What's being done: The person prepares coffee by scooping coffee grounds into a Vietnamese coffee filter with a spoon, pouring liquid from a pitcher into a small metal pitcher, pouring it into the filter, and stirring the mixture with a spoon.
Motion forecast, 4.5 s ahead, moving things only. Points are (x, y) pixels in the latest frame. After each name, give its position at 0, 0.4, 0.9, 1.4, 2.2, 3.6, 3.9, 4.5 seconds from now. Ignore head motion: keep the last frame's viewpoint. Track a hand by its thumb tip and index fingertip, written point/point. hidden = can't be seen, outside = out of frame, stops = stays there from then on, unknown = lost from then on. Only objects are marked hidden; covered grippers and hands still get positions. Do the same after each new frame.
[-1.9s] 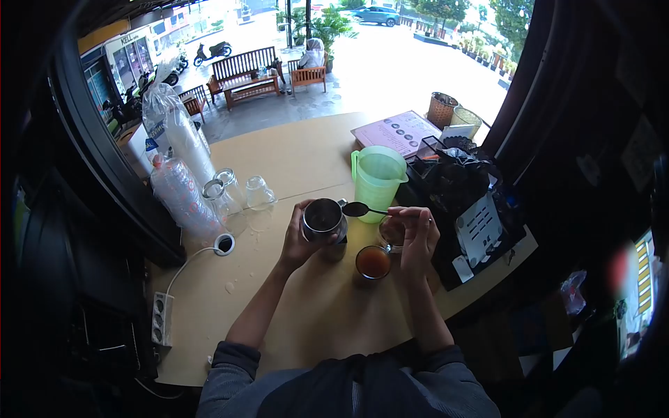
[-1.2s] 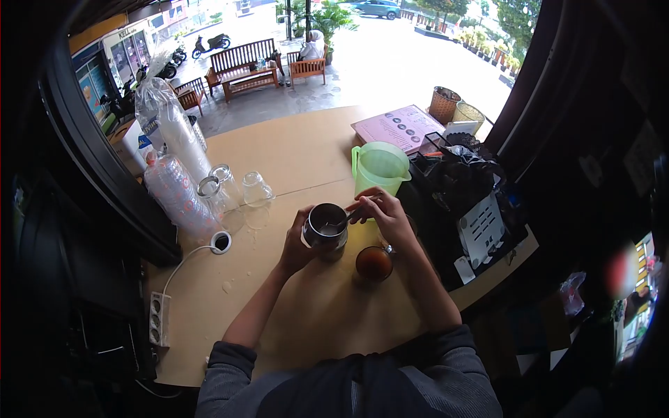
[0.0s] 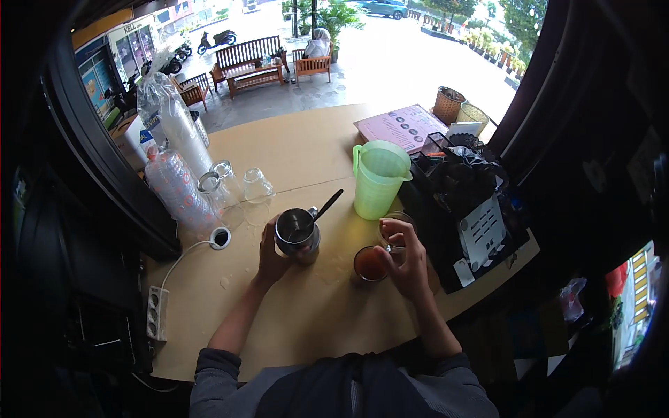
steel Vietnamese coffee filter: (296, 228) (269, 233) stops
small metal pitcher: (303, 251) (281, 255) stops
glass mug of amber drink: (370, 265) (370, 265) (359, 259) (337, 222) (328, 162) (356, 146) stops
left hand: (308, 248)/(284, 215) (289, 250)/(255, 223) (348, 301)/(320, 250) (345, 261)/(318, 226) (316, 186)/(315, 174) (332, 160)/(351, 150) (328, 156)/(352, 145) (330, 172)/(337, 163)
right hand: (370, 250)/(385, 223) (350, 286)/(388, 256) (344, 274)/(373, 241) (327, 239)/(351, 204) (317, 171)/(342, 148) (332, 153)/(361, 146) (332, 154)/(360, 146) (321, 165)/(349, 149)

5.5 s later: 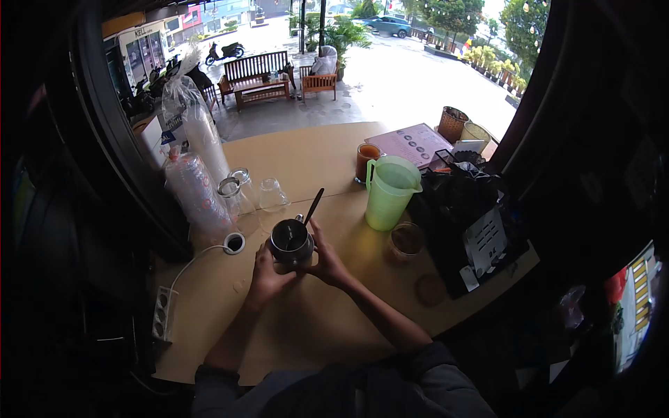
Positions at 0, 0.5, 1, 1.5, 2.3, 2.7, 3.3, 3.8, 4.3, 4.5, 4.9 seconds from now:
metal spoon: (309, 212) (376, 222) (397, 226) (397, 226) (402, 224) (405, 224) (405, 224) (405, 224) (401, 224) (409, 224) (416, 230)
steel Vietnamese coffee filter: (291, 238) (350, 246) (370, 246) stops
small metal pitcher: (294, 260) (349, 265) (365, 266) (364, 267) (362, 261) stops
tall clear glass: (236, 202) (236, 202) (236, 202) (236, 199) (376, 269) (414, 288) (401, 281) (420, 272) stops
left hand: (297, 273)/(277, 234) (337, 273)/(334, 241) (288, 198)/(259, 178) (246, 187)/(225, 185) (332, 226)/(346, 222) (368, 285)/(398, 308) (380, 348)/(388, 345) (378, 297)/(380, 293) (389, 269)/(371, 236) (363, 251)/(351, 220) (375, 262)/(359, 227)
right hand: (294, 269)/(312, 215) (348, 275)/(367, 229) (367, 275)/(385, 235) (366, 276)/(386, 237) (369, 327)/(444, 260) (403, 304)/(446, 258) (379, 289)/(414, 254) (430, 270)/(446, 235) (404, 215)/(397, 219) (420, 219)/(412, 217) (429, 225)/(425, 224)

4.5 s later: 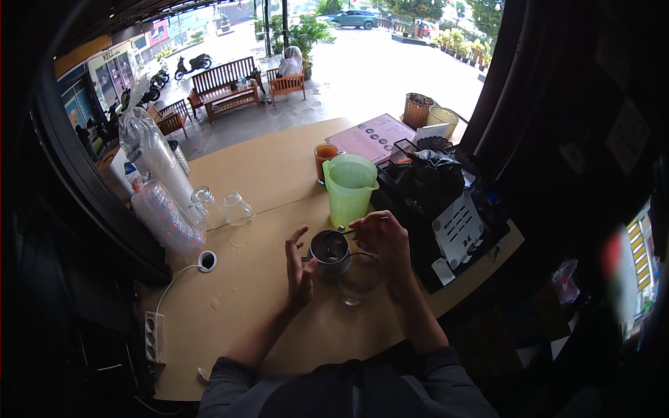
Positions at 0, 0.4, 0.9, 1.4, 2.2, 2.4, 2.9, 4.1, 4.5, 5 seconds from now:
metal spoon: (355, 229) (364, 234) (410, 232) (417, 258) (397, 240) (395, 240) (392, 241) (390, 233) stops
steel Vietnamese coffee filter: (329, 249) (330, 248) (329, 234) (363, 266) (345, 264) stops
left hand: (317, 259)/(305, 228) (337, 266)/(317, 233) (342, 255)/(318, 219) (373, 294)/(357, 245) (359, 293)/(331, 247) stops
right hand: (372, 220)/(364, 219) (383, 226)/(380, 224) (453, 243)/(451, 235) (480, 273)/(466, 257) (410, 243)/(404, 243) (404, 240)/(399, 242) (402, 236)/(399, 240) (407, 206)/(399, 218) (414, 212)/(407, 222) (424, 219)/(415, 227)

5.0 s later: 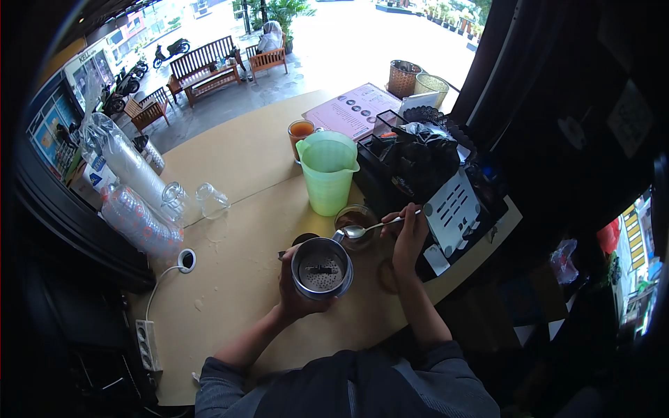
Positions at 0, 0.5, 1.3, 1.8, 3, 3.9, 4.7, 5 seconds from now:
metal spoon: (376, 226) (399, 223) (344, 269) (333, 270) (331, 264) (334, 263) (345, 260) (346, 263)
small metal pitcher: (305, 241) (305, 241) (305, 241) (305, 241) (305, 241) (305, 241) (272, 225) (278, 230)
left hand: (339, 297)/(304, 248) (339, 294)/(305, 247) (345, 297)/(308, 245) (343, 295)/(309, 246) (343, 295)/(309, 246) (271, 232)/(276, 239) (244, 196)/(238, 221) (260, 191)/(245, 218)
right hand: (413, 204)/(403, 213) (455, 217)/(438, 220) (367, 293)/(367, 276) (363, 304)/(354, 277) (367, 289)/(357, 266) (356, 289)/(357, 271) (396, 280)/(380, 260) (401, 282)/(382, 264)

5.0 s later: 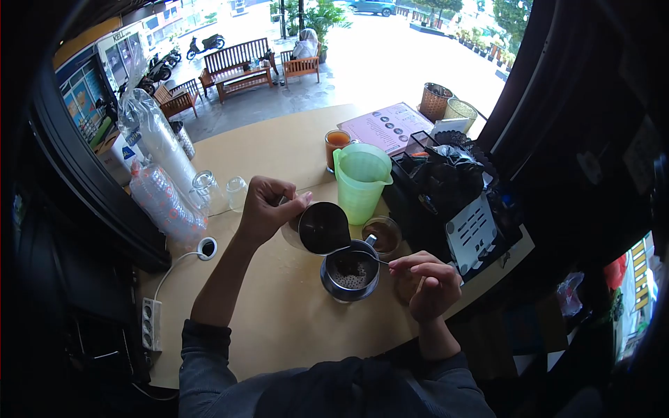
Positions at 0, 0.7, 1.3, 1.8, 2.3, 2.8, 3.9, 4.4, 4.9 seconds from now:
small metal pitcher: (318, 227) (330, 230) (335, 236) (336, 236) (338, 237) (337, 236) (333, 229) (339, 232) (342, 239)
left hand: (306, 189)/(287, 212) (333, 202)/(301, 208) (343, 209)/(309, 206) (345, 211)/(317, 209) (347, 214)/(325, 211) (346, 213)/(320, 207) (331, 202)/(297, 205) (340, 208)/(313, 206) (346, 216)/(322, 210)

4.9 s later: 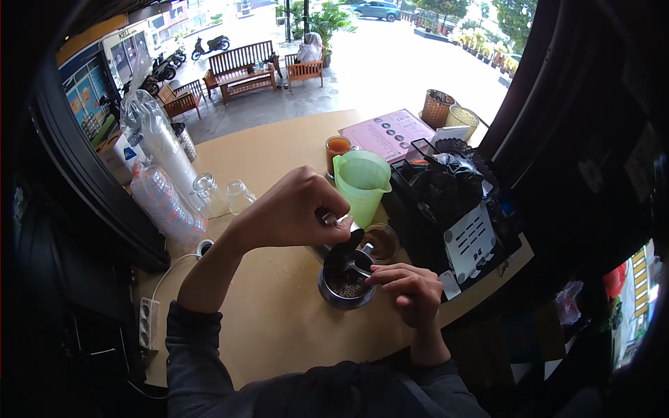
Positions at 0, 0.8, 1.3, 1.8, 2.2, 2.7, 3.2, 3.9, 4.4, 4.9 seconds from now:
small metal pitcher: (338, 247) (339, 249) (340, 252) (340, 252) (340, 252) (342, 253) (341, 255) (341, 255) (347, 270) (347, 277)
right hand: (396, 301)/(389, 284) (407, 294)/(391, 280) (422, 291)/(397, 281) (418, 295)/(396, 284) (420, 286)/(395, 280) (400, 312)/(387, 293) (426, 296)/(398, 285) (387, 336)/(386, 306) (394, 320)/(387, 297) (373, 329)/(379, 302)

